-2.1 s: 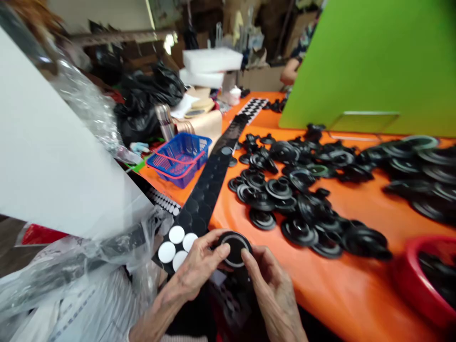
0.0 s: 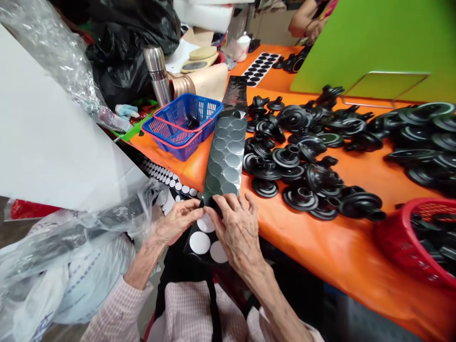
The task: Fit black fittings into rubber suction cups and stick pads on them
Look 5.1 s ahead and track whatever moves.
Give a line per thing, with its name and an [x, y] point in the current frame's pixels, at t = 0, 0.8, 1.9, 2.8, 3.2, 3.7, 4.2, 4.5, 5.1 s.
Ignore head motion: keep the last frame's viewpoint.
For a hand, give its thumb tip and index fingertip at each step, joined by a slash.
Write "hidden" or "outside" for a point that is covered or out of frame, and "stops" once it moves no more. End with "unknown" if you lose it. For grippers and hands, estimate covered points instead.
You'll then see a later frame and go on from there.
long black strip of adhesive pads: [227, 152] [225, 154] [216, 147] [216, 147] [216, 147] [216, 147] [216, 147] [216, 147] [214, 155]
black rubber suction cup: [252, 163] [252, 163] [252, 155] [256, 208] [255, 209] [250, 209] [238, 201] [212, 144] hidden
round black adhesive pad: hidden hidden [274, 218] [259, 210] [257, 209] [253, 209] [239, 202] [212, 144] hidden
left hand: [206, 210]/[205, 210] [210, 201]/[194, 198] [258, 158]/[253, 152] [256, 215]/[258, 194] [254, 216]/[259, 196] [254, 211]/[258, 199] [242, 205]/[242, 194] [216, 135]/[213, 128] [199, 200]/[196, 197]
right hand: [209, 206]/[211, 201] [257, 230]/[249, 216] [289, 223]/[276, 215] [279, 212]/[267, 216] [274, 213]/[265, 219] [266, 214]/[262, 219] [253, 208]/[254, 206] [222, 134]/[224, 146] [203, 207]/[206, 198]

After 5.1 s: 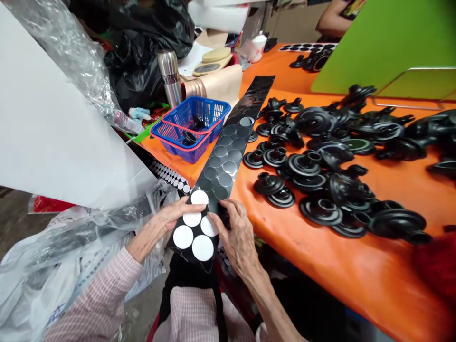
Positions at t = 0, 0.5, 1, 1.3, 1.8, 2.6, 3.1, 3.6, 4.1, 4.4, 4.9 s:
long black strip of adhesive pads: [225, 159] [228, 157] [234, 151] [234, 151] [234, 151] [234, 151] [234, 151] [234, 151] [234, 151] [227, 152] [233, 146]
black rubber suction cup: [268, 183] [268, 183] [268, 183] [267, 171] [262, 203] [267, 214] [260, 213] [246, 209] hidden hidden hidden
round black adhesive pad: hidden [243, 203] [279, 213] [296, 227] [294, 224] [275, 217] [268, 214] [250, 210] hidden hidden hidden
left hand: [208, 207]/[204, 202] [199, 200]/[192, 197] [279, 202]/[271, 194] [283, 185]/[287, 172] [272, 208]/[274, 188] [276, 224]/[284, 202] [272, 217]/[275, 204] [254, 209]/[255, 197] [188, 156]/[184, 162] [206, 194]/[204, 193] [206, 192]/[204, 191]
right hand: [212, 214]/[216, 204] [246, 208]/[235, 210] [295, 215]/[285, 222] [314, 233]/[300, 232] [319, 222]/[307, 230] [296, 221]/[285, 226] [286, 221]/[281, 225] [264, 214]/[260, 216] [223, 145]/[221, 149] [212, 198]/[209, 185] [235, 185]/[223, 186]

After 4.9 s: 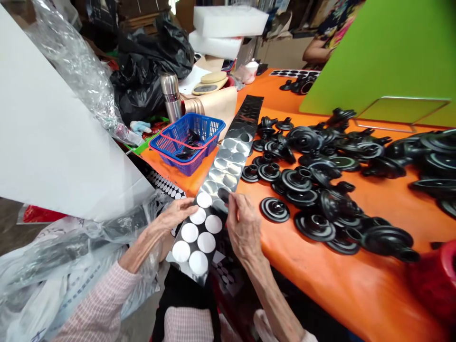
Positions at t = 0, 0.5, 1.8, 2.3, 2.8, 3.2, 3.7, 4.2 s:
black rubber suction cup: [274, 209] [274, 209] [280, 231] [278, 233] [273, 231] [263, 230] [263, 247] [272, 252]
round black adhesive pad: [223, 195] [277, 224] [291, 237] [285, 237] [279, 235] [268, 234] hidden hidden
left hand: [203, 206]/[201, 205] [273, 214]/[262, 217] [282, 225]/[298, 226] [282, 228]/[293, 229] [284, 232]/[288, 228] [279, 234]/[278, 226] [275, 247]/[277, 234] [291, 254]/[285, 247]
right hand: [231, 200]/[220, 200] [289, 231]/[281, 239] [315, 244]/[299, 246] [307, 244]/[295, 247] [294, 240]/[289, 246] [284, 237]/[287, 240] [436, 317]/[377, 286] outside

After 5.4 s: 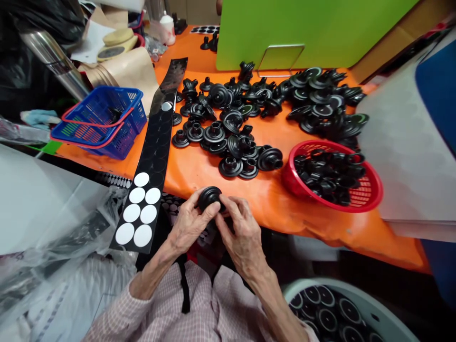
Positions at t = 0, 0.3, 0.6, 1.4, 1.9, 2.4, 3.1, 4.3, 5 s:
black rubber suction cup: [209, 199] [210, 200] [203, 200] [187, 201] [177, 190] [170, 193] [167, 202] [201, 163] [201, 163]
small black fitting: [219, 207] [213, 209] [204, 207] [187, 210] [171, 200] [164, 198] [163, 207] hidden hidden
left hand: [217, 204]/[215, 191] [213, 205]/[213, 191] [203, 206]/[201, 192] [183, 206]/[183, 194] [166, 202]/[168, 191] [159, 195]/[162, 191] [163, 209]/[165, 198] [153, 184]/[153, 172] [182, 176]/[178, 176]
right hand: [220, 213]/[215, 196] [216, 209]/[218, 198] [205, 208]/[211, 196] [186, 209]/[191, 190] [173, 202]/[178, 189] [170, 194]/[166, 189] [165, 206]/[166, 197] [158, 180]/[158, 178] [188, 184]/[187, 181]

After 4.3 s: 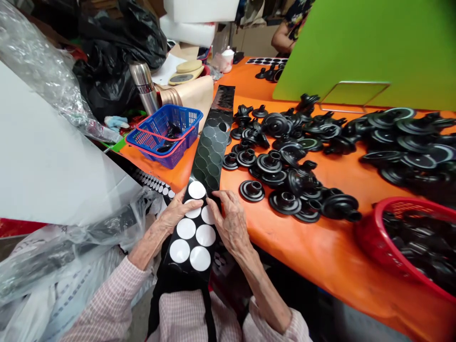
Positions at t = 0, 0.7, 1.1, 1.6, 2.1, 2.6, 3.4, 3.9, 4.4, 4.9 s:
black rubber suction cup: [252, 190] [252, 190] [258, 189] [244, 206] [246, 219] [229, 189] hidden hidden hidden hidden
black rubber suction cup: [230, 161] [230, 161] [230, 161] [230, 161] [230, 161] [230, 161] [230, 161] [238, 179] [238, 213] [238, 215]
round black adhesive pad: hidden [234, 208] [266, 225] [260, 229] [247, 220] [248, 212] [234, 196] [262, 213] [242, 216] [238, 216]
left hand: [205, 202]/[202, 188] [243, 205]/[235, 202] [269, 192]/[267, 182] [248, 206]/[252, 202] [248, 228]/[255, 209] [236, 187]/[233, 181] [230, 158]/[229, 153] [241, 164]/[241, 168] [233, 202]/[245, 205] [235, 206]/[246, 207]
right hand: [208, 199]/[207, 195] [246, 214]/[242, 209] [289, 231]/[280, 232] [290, 231]/[281, 235] [269, 225]/[260, 229] [258, 212]/[253, 210] [250, 194]/[242, 198] [285, 219]/[275, 220] [264, 219]/[255, 224] [257, 219]/[250, 224]

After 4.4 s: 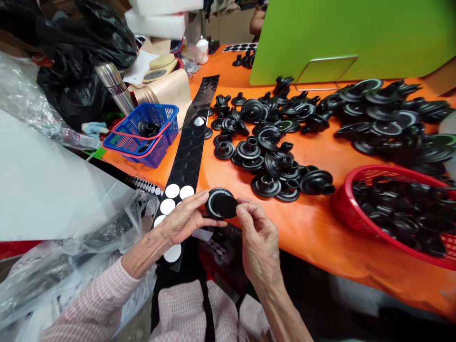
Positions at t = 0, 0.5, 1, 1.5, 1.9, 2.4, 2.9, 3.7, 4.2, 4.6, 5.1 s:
black rubber suction cup: [220, 203] [221, 205] [219, 206] [214, 207] [215, 196] [230, 165] stops
black rubber suction cup: [266, 185] [266, 185] [266, 185] [266, 185] [266, 185] [266, 185] [266, 185] [267, 183] [230, 196] [234, 208] [236, 212]
round black adhesive pad: [225, 205] [221, 206] [219, 207] [215, 208] [215, 196] [229, 165] stops
round black adhesive pad: hidden hidden hidden hidden hidden hidden hidden [287, 216] [265, 219] [245, 214] [237, 214]
left hand: [211, 193]/[223, 194] [212, 196]/[225, 196] [212, 197]/[223, 200] [216, 205]/[220, 200] [181, 194]/[178, 188] [174, 182]/[174, 179] [168, 184]/[170, 181] [274, 187]/[267, 178] [231, 186]/[230, 189] [236, 212]/[241, 200] [234, 218]/[243, 203]
right hand: [239, 205]/[234, 211] [234, 206]/[230, 212] [230, 206]/[228, 212] [225, 209]/[222, 213] [225, 190]/[226, 197] [186, 181]/[185, 175] [196, 174]/[190, 178] [302, 218]/[295, 223] [280, 221]/[276, 225] [260, 214]/[253, 220] [252, 214]/[247, 220]

